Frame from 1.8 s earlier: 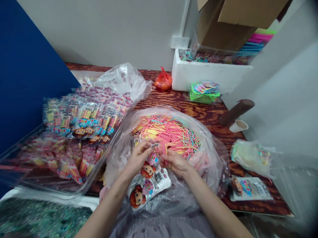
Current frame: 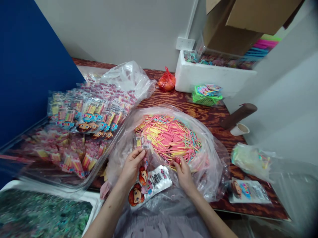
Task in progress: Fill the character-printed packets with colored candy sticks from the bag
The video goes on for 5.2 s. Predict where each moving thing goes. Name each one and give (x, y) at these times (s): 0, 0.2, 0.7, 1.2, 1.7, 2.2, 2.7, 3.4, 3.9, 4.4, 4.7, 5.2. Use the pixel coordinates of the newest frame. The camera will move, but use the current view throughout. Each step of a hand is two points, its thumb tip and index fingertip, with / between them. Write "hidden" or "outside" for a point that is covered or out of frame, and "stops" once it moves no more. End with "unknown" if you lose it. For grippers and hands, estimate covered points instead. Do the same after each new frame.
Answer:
character-printed candy packet: (144, 165) (147, 164) (148, 163) (148, 159) (145, 161) (143, 165) (144, 164) (142, 165) (142, 166) (140, 164) (136, 164) (136, 154)
bunch of pink candy sticks: (176, 161) (181, 157) (179, 159) (175, 159) (175, 149) (175, 139) (172, 138) (165, 138) (160, 143) (149, 152) (148, 157) hidden
left hand: (147, 152)/(147, 152) (148, 152)/(146, 151) (148, 152)/(149, 153) (144, 150)/(145, 151) (144, 151)/(146, 152) (145, 154)/(147, 154) (147, 154)/(150, 155) (149, 156)/(152, 156) (149, 157)/(153, 156) (147, 155)/(149, 152) (148, 154)/(149, 151) (140, 150)/(141, 146)
right hand: (174, 160)/(173, 158) (176, 159)/(174, 157) (176, 158)/(173, 158) (172, 159)/(168, 160) (175, 151)/(173, 152) (176, 142)/(173, 143) (164, 137)/(164, 138) (166, 132)/(164, 135) (155, 140)/(151, 145) (155, 147)/(151, 141) (155, 148)/(151, 147) (140, 152)/(136, 142)

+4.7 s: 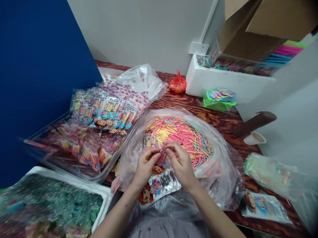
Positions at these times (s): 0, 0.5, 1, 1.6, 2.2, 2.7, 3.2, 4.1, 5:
character-printed candy packet: (160, 161) (157, 152) (158, 146) (149, 149) (152, 150) (156, 147) stops
bunch of pink and yellow candy sticks: hidden hidden hidden hidden hidden (178, 134) (177, 144) (178, 143) (178, 155)
left hand: (160, 154)/(161, 152) (153, 150)/(153, 146) (151, 141)/(151, 138) (141, 142)/(143, 140) (146, 148)/(143, 141) (156, 141)/(155, 136) (176, 134)/(177, 130) (175, 150)/(173, 156) (168, 180)/(165, 171)
right hand: (169, 149)/(165, 147) (154, 152)/(150, 141) (176, 135)/(172, 133) (164, 142)/(160, 137) (175, 144)/(173, 143) (176, 136)/(177, 141) (176, 144)/(176, 146) (173, 145)/(172, 144) (175, 155)/(172, 157)

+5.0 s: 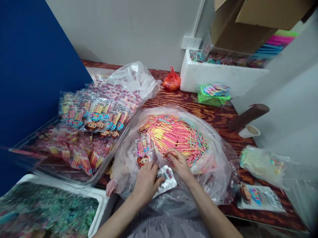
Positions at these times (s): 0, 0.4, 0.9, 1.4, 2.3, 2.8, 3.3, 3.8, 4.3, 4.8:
character-printed candy packet: (159, 183) (159, 183) (159, 183) (159, 181) (147, 171) (148, 168) (143, 162) (143, 154) (143, 151) (139, 150)
bunch of pink and yellow candy sticks: (171, 154) (170, 156) (168, 156) (168, 156) (171, 149) (165, 146) (150, 151) hidden hidden hidden
left hand: (163, 179)/(160, 171) (162, 162)/(161, 153) (159, 160)/(159, 155) (158, 174)/(158, 175) (151, 159)/(153, 159) (154, 157)/(155, 157) (148, 154)/(149, 151) (142, 145)/(140, 146) (138, 144)/(133, 136) (143, 145)/(144, 139)
right hand: (168, 154)/(165, 156) (167, 156)/(164, 156) (165, 156)/(161, 157) (165, 156)/(162, 158) (172, 148)/(169, 149) (167, 137)/(165, 140) (157, 148)/(154, 142) (159, 134)/(155, 134) (157, 131)/(156, 131) (164, 127)/(163, 129)

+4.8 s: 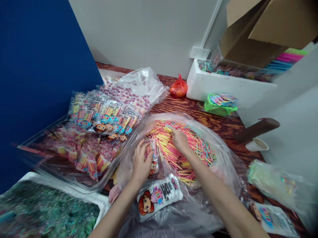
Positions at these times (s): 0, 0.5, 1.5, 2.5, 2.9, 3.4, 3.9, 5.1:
character-printed candy packet: (160, 195) (160, 195) (166, 192) (158, 179) (158, 179) (159, 179) (158, 176) (157, 171)
bunch of yellow candy sticks: (169, 131) (168, 145) (178, 161) (181, 153) (181, 149) (170, 155) (167, 157) (165, 156)
left hand: (151, 151)/(152, 145) (165, 147)/(161, 133) (162, 178)/(164, 183) (160, 168)/(163, 169) (160, 168)/(163, 167) (160, 167)/(163, 166) (157, 162)/(159, 161) (156, 159)/(157, 158)
right hand: (171, 133)/(170, 135) (166, 148)/(166, 150) (175, 163)/(171, 164) (179, 158)/(179, 162) (178, 149)/(176, 151) (167, 156)/(161, 158) (167, 169)/(166, 152) (171, 151)/(173, 145)

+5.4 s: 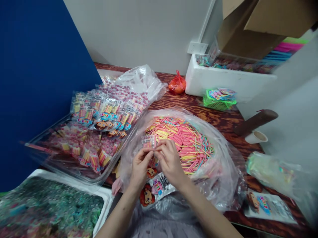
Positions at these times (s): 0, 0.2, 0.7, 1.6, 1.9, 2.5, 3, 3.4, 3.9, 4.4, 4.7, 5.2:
character-printed candy packet: (153, 165) (151, 158) (151, 153) stops
character-printed candy packet: (158, 188) (158, 188) (158, 188) (158, 188) (158, 188) (158, 188) (168, 188) (165, 184) (156, 166) (153, 163) (153, 162) (160, 165)
bunch of pink candy sticks: hidden hidden hidden (177, 138) (177, 140) (170, 173) (177, 171) (182, 167) (180, 162) (177, 143) (181, 138) (175, 142)
left hand: (153, 153)/(152, 152) (147, 150)/(147, 149) (144, 143)/(140, 139) (157, 150)/(156, 141) (162, 150)/(157, 137) (162, 175)/(164, 171) (166, 178)/(164, 176) (161, 173)/(162, 175) (152, 162)/(153, 163) (153, 153)/(152, 154) (155, 152)/(158, 153) (163, 154)/(165, 159)
right hand: (157, 152)/(154, 153) (161, 151)/(157, 145) (175, 145)/(173, 144) (175, 140)/(175, 143) (175, 143)/(175, 146) (169, 172)/(165, 175) (173, 171)/(168, 172) (178, 167)/(173, 168) (177, 163)/(173, 164) (175, 145)/(175, 147) (179, 138)/(179, 141) (173, 138)/(169, 142)

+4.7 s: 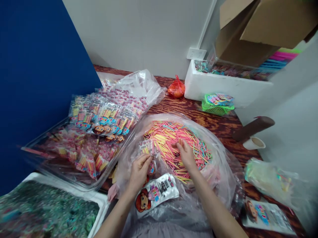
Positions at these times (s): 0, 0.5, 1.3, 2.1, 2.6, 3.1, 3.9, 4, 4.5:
character-printed candy packet: (150, 169) (157, 172) (148, 169) (147, 158) (147, 159) (148, 156) stops
character-printed candy packet: (157, 193) (157, 193) (157, 193) (157, 193) (157, 193) (157, 193) (157, 193) (163, 190) (161, 186)
bunch of pink candy sticks: (179, 143) (172, 148) hidden hidden hidden hidden hidden hidden hidden
bunch of pink and yellow candy sticks: hidden hidden hidden hidden (174, 144) (169, 155) (174, 164) stops
left hand: (152, 158)/(155, 159) (160, 160)/(162, 165) (148, 157)/(148, 156) (142, 154)/(134, 145) (152, 152)/(151, 144) (166, 156)/(170, 149) (161, 179)/(162, 182) (159, 177)/(162, 175) (155, 171)/(161, 169)
right hand: (177, 143)/(176, 146) (170, 144)/(166, 148) (155, 161)/(150, 154) (170, 148)/(169, 148) (172, 146)/(172, 150) (163, 162)/(165, 162) (171, 166)/(168, 167) (171, 165)/(168, 166) (173, 164)/(170, 166)

